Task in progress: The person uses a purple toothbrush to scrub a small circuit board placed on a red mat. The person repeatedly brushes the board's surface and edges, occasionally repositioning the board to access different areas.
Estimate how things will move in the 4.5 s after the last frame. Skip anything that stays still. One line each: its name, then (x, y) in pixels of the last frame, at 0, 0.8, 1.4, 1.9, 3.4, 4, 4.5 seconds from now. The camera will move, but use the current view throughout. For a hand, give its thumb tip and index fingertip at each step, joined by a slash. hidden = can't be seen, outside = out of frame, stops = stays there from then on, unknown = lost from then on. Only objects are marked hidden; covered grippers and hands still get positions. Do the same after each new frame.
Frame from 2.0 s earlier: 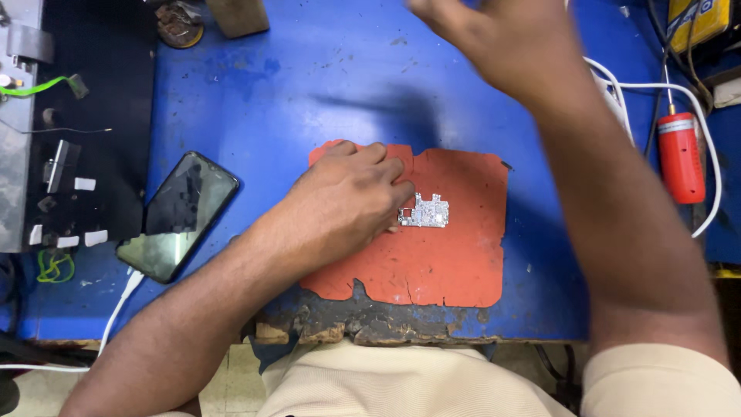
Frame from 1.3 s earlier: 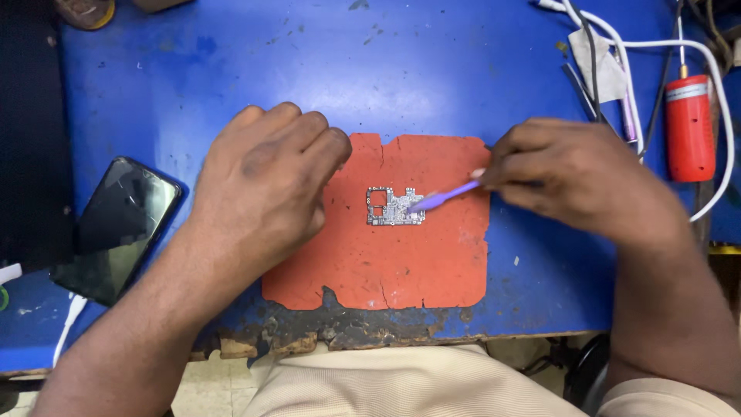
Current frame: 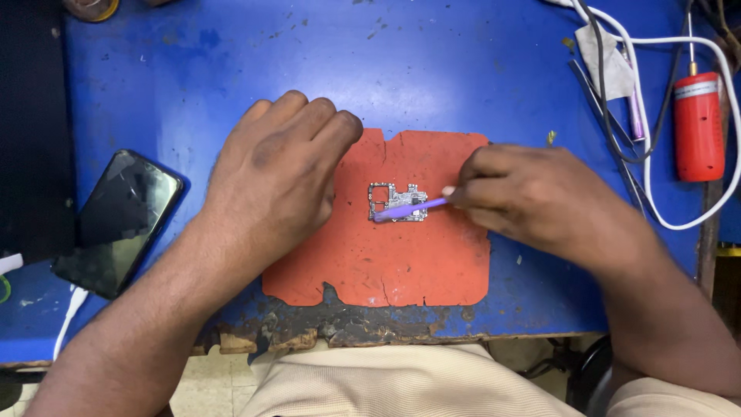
purple toothbrush: (415, 208) (441, 191) (437, 195) (446, 198) (440, 209) (413, 211) (415, 201)
left hand: (318, 168)/(343, 142) (342, 177)/(358, 157) (338, 174)/(354, 156) (353, 167)/(356, 154) (352, 172)/(351, 162) stops
right hand: (477, 213)/(466, 195) (489, 201)/(478, 187) (484, 204)/(478, 191) (494, 206)/(489, 191) (479, 212)/(474, 199) (471, 223)/(473, 214) (471, 209)/(470, 200)

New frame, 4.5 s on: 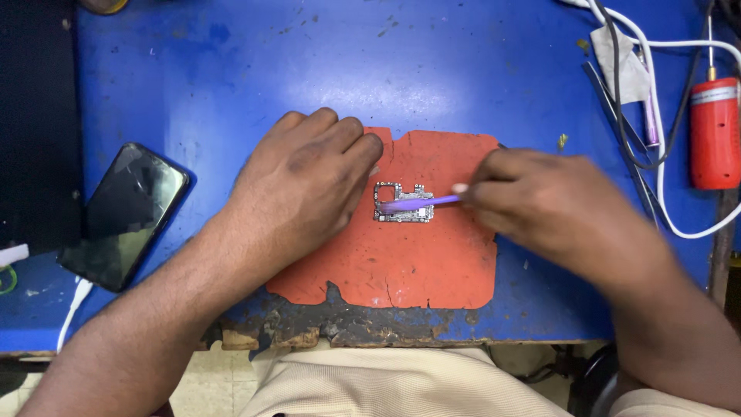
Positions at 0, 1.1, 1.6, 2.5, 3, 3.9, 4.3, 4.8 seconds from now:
purple toothbrush: (421, 203) (442, 198) (434, 203) (462, 204) (458, 176) (437, 183) (454, 172) (417, 193)
left hand: (359, 174)/(360, 164) (358, 176)/(363, 164) (358, 179)/(365, 166) (369, 206)/(375, 184) (387, 235)/(381, 178) stops
right hand: (479, 213)/(478, 203) (496, 215)/(492, 199) (494, 213)/(489, 199) (520, 217)/(513, 199) (506, 173)/(497, 157) (480, 178)/(480, 166) (485, 172)/(487, 156) (478, 184)/(477, 173)

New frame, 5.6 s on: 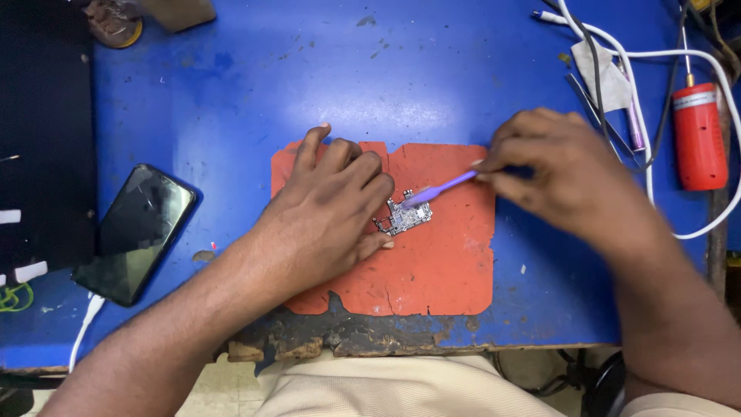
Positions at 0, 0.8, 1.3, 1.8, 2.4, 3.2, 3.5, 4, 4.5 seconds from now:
purple toothbrush: (440, 189) (443, 207) (431, 214) (452, 206) (431, 213) (444, 199) (442, 193) (409, 208) (435, 193)
left hand: (383, 248)/(376, 196) (311, 367)/(274, 357) (324, 322)/(297, 311) (322, 330)/(302, 304) (338, 320)/(327, 280) (400, 251)/(405, 187) (387, 247)/(393, 199) (383, 239)/(387, 191) (380, 239)/(376, 187)
right hand: (485, 185)/(483, 173) (490, 201)/(483, 186) (493, 202)/(491, 187) (484, 205)/(480, 186) (479, 206)/(476, 192) (484, 197)/(482, 183) (492, 197)/(479, 184) (484, 209)/(471, 196) (486, 199)/(474, 189)

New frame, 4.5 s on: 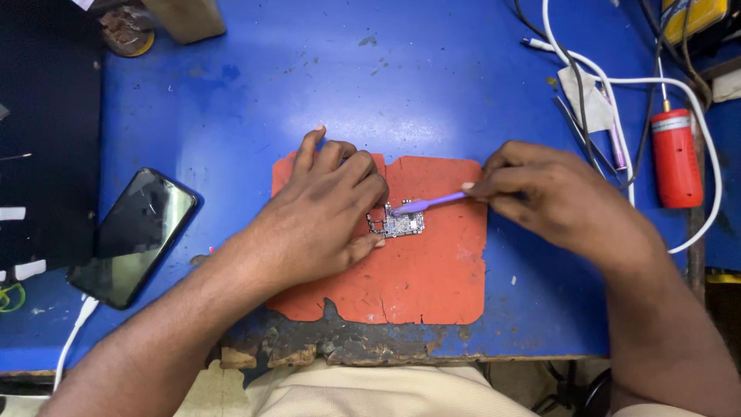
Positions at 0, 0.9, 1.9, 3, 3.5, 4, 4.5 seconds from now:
purple toothbrush: (430, 203) (420, 205) (421, 216) (411, 227) (429, 215) (405, 215) (441, 206)
left hand: (375, 245)/(373, 195) (376, 244)/(378, 197) (373, 247)/(375, 199) (358, 214)/(376, 205) stops
right hand: (478, 210)/(466, 200) (480, 212)/(467, 199) (476, 226)/(463, 211) (471, 237)/(462, 227) (494, 227)/(473, 214) (484, 220)/(468, 211) (480, 215)/(470, 205)

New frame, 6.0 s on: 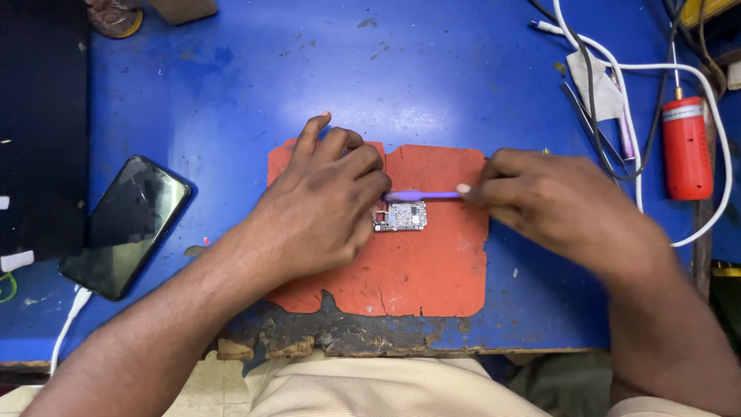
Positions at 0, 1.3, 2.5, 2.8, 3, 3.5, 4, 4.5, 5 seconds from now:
purple toothbrush: (424, 196) (422, 214) (402, 226) (406, 218) (435, 211) (404, 213) (424, 205) (413, 207) (467, 181)
small circuit board: (398, 214) (396, 215) (396, 214) (396, 215) (396, 214) (395, 212) (397, 214) (397, 213) (409, 230)
left hand: (364, 213)/(376, 191) (374, 231)/(375, 199) (376, 243)/(378, 199) (381, 241)/(378, 200) (381, 238)/(376, 199) (383, 237)/(378, 198) (382, 238)/(377, 199) (383, 236)/(378, 197) (387, 248)/(403, 205)
right hand: (490, 215)/(477, 202) (484, 229)/(464, 217) (476, 235)/(462, 227) (479, 228)/(459, 215) (480, 225)/(464, 213) (480, 229)/(465, 216) (480, 223)/(468, 208) (481, 218)/(463, 205) (521, 164)/(509, 149)

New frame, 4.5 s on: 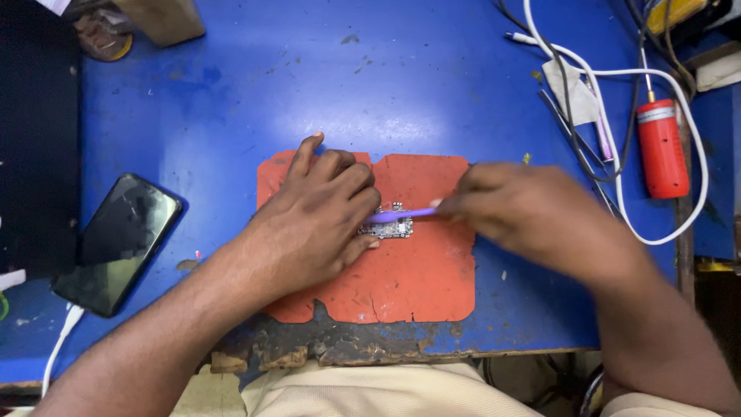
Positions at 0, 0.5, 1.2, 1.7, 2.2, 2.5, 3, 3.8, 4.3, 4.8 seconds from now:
purple toothbrush: (401, 215) (452, 188) (407, 223) (407, 216) (417, 208) (416, 213) (399, 234) (431, 216) (408, 238) (437, 212)
small circuit board: (384, 221) (397, 238) stops
left hand: (372, 245)/(365, 207) (376, 256)/(390, 214) (359, 240)/(384, 216) (349, 234)/(381, 214) stops
right hand: (466, 224)/(449, 212) (503, 170)/(490, 156) (464, 189)/(443, 195) (462, 187)/(456, 189) (475, 182)/(455, 189) (473, 183)/(455, 191) (467, 194)/(447, 201) (487, 189)/(460, 196) (494, 201)/(465, 204) (496, 194)/(466, 197)

